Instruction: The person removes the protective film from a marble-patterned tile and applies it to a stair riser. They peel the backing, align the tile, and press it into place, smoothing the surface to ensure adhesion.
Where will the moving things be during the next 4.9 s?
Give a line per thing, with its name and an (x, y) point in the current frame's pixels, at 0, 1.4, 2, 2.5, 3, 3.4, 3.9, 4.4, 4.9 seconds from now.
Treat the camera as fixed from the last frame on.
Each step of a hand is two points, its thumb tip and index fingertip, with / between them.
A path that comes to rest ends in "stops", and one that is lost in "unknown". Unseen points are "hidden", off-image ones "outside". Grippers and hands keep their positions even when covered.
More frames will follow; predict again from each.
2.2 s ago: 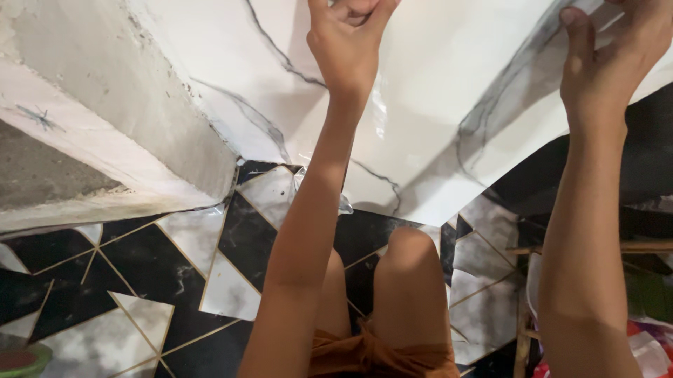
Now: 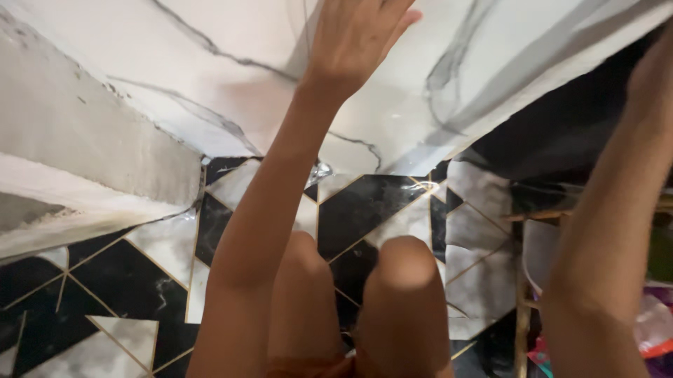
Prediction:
white marble-patterned adhesive tile: (431, 73) (416, 102) (416, 112) (413, 110) (415, 109) stops
silver foil backing film: (321, 171) (314, 187) (312, 189) (296, 188) (311, 202) (310, 202) (311, 210) stops
left hand: (402, 19)/outside (310, 148)/(322, 149) (314, 156)/(327, 157) (318, 178)/(320, 174) (311, 190)/(309, 186) (316, 170)/(318, 161) (313, 190)/(309, 190) (307, 191)/(304, 168) (317, 187)/(311, 184)
right hand: (627, 4)/outside (452, 163)/(437, 160) (441, 166)/(436, 163) (427, 174)/(423, 173) (422, 188)/(419, 185) (421, 197)/(417, 188) (429, 189)/(425, 183) (424, 184)/(421, 182) (421, 192)/(417, 190)

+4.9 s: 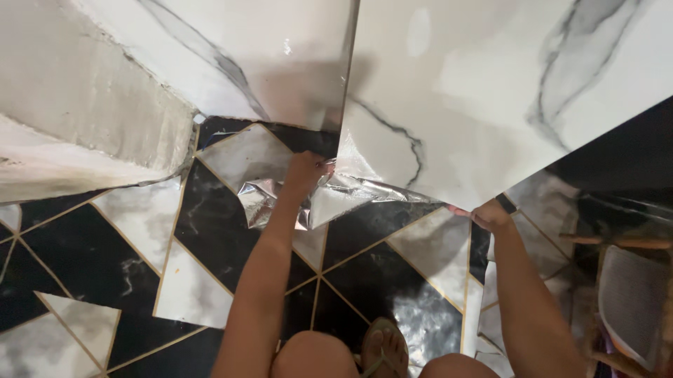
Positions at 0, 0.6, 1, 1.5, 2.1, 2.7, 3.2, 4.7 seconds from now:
white marble-patterned adhesive tile: (473, 89) (472, 83) (471, 81) (472, 79) (477, 80) (476, 80) (473, 86) (465, 100)
silver foil backing film: (321, 200) (322, 194) (308, 187) (279, 170) (259, 184) (266, 179) (265, 181) (266, 205)
left hand: (332, 171)/(325, 166) (332, 165)/(323, 162) (316, 151)/(314, 151) (309, 146)/(309, 147) (292, 180)/(283, 144) (331, 148)/(333, 144) (334, 158)/(337, 163) (337, 194)/(335, 190)
right hand: (459, 191)/(453, 189) (506, 150)/(508, 142) (506, 149)/(510, 138) (507, 142)/(510, 133) (509, 137)/(510, 127) (514, 143)/(512, 135) (532, 140)/(515, 146) (468, 200)/(448, 198)

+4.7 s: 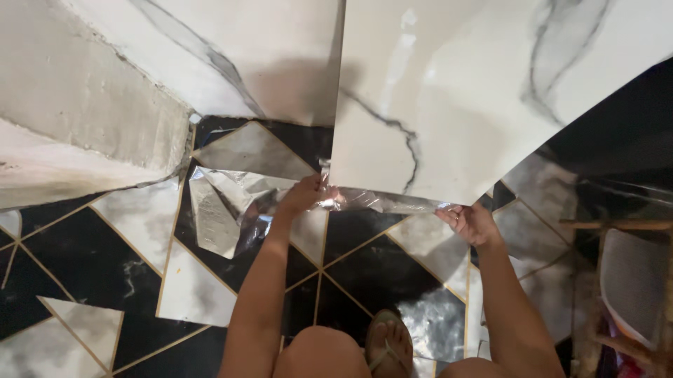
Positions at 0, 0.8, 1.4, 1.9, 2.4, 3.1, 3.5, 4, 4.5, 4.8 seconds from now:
white marble-patterned adhesive tile: (461, 89) (463, 95) (455, 103) (458, 96) (465, 80) (475, 72) (475, 71) (471, 77) stops
silver foil backing film: (265, 202) (272, 182) (263, 171) (254, 153) (247, 151) (254, 150) (254, 157) (262, 183) (266, 209) (266, 215)
left hand: (336, 189)/(333, 185) (339, 169)/(325, 147) (392, 226)/(403, 212) (358, 195)/(361, 193) (283, 168)/(284, 166) (315, 153)/(315, 156) (343, 147)/(338, 160) (334, 146)/(335, 144) (314, 140)/(307, 147) (307, 144)/(301, 150)
right hand: (467, 190)/(447, 189) (443, 214)/(447, 207) (397, 218)/(397, 214) (463, 188)/(468, 182) (468, 165)/(472, 161) (471, 165)/(474, 160) (472, 171)/(474, 166) (471, 172)/(474, 167) (468, 167)/(471, 162) (468, 166)/(472, 162)

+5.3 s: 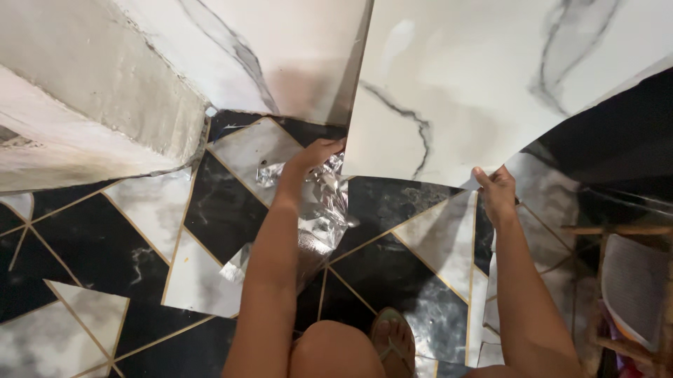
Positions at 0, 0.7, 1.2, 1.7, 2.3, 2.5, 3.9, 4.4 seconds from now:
white marble-patterned adhesive tile: (478, 84) (475, 83) (478, 82) (482, 74) (485, 71) (482, 77) (482, 73) (488, 55)
silver foil backing film: (310, 215) (309, 219) (301, 233) (243, 212) stops
left hand: (344, 145)/(345, 148) (329, 146)/(327, 151) (238, 175)/(230, 171) (351, 142)/(345, 134) (351, 120)/(346, 120) (348, 124)/(345, 124) (341, 123)/(331, 126) (377, 88)/(421, 72)
right hand: (474, 169)/(477, 161) (472, 167)/(476, 165) (478, 164)/(482, 164) (481, 159)/(480, 161) (476, 152)/(478, 149) (475, 155)/(477, 150) (473, 147)/(477, 147) (475, 148)/(477, 150)

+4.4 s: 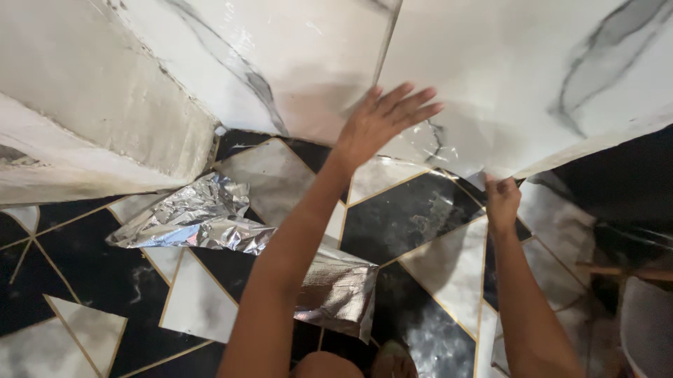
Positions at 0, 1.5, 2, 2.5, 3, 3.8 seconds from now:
white marble-patterned adhesive tile: (505, 84) (543, 34) (555, 40) (507, 73) (503, 79) (503, 79)
right hand: (488, 177)/(490, 178) (474, 184)/(479, 177) (499, 196)/(492, 195) (544, 129)/(523, 131) (422, 139)/(407, 140) (415, 169)/(411, 166)

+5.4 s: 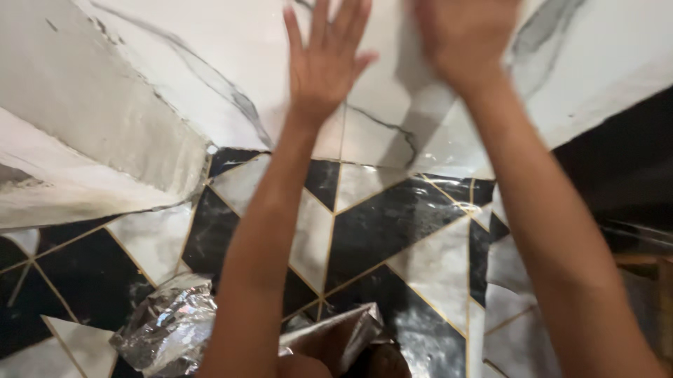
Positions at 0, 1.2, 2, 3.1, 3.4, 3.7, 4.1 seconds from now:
silver foil backing film: (189, 328) (189, 328) (189, 328) (189, 328) (189, 328) (193, 333) (280, 224)
left hand: (372, 55)/(363, 6) (342, 106)/(337, 65) outside (341, 190)/(345, 157) (339, 196)/(338, 176) (272, 202)/(260, 184) (253, 221)/(256, 222)
right hand: (410, 28)/(408, 9) (356, 108)/(344, 82) outside (439, 159)/(481, 160) (365, 211)/(366, 205) (286, 324)/(273, 304) (300, 191)/(294, 188)

